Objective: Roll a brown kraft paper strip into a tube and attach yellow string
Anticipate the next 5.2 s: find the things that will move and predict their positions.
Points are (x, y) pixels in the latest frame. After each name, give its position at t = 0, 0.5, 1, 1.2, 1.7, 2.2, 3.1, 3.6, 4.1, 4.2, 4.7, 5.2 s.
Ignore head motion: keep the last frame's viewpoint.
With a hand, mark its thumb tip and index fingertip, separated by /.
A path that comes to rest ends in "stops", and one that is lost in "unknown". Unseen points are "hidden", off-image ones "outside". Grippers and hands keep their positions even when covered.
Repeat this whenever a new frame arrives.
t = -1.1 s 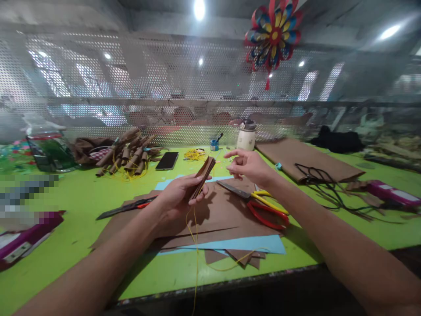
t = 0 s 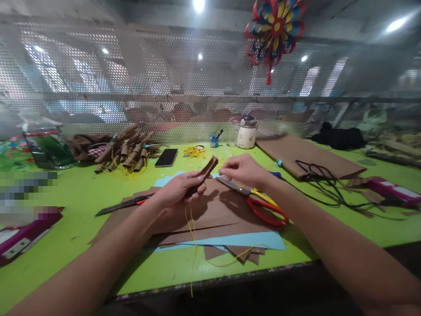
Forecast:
rolled brown kraft paper tube: (203, 176) (198, 180) (208, 181) (207, 181) (200, 179) (208, 181) (217, 189) (221, 190) (214, 185) (211, 182) (213, 188) (214, 184)
left hand: (206, 179)/(212, 178) (202, 179)/(204, 178) (215, 183)/(215, 183) (213, 179)/(213, 182) (205, 176)/(206, 176) (214, 185)/(214, 183) (220, 188)/(229, 188) (223, 190)/(231, 189) (216, 186)/(224, 186) (213, 184)/(220, 184) (216, 181)/(214, 201) (217, 184)/(219, 191)
right hand: (222, 172)/(222, 176) (208, 206)/(209, 214) (210, 190)/(209, 195) (212, 188)/(210, 194) (210, 205)/(208, 214) (211, 192)/(212, 197) (227, 177)/(237, 181) (231, 170)/(239, 174) (232, 160)/(232, 163) (224, 167)/(223, 170) (222, 174)/(215, 166) (219, 174)/(214, 163)

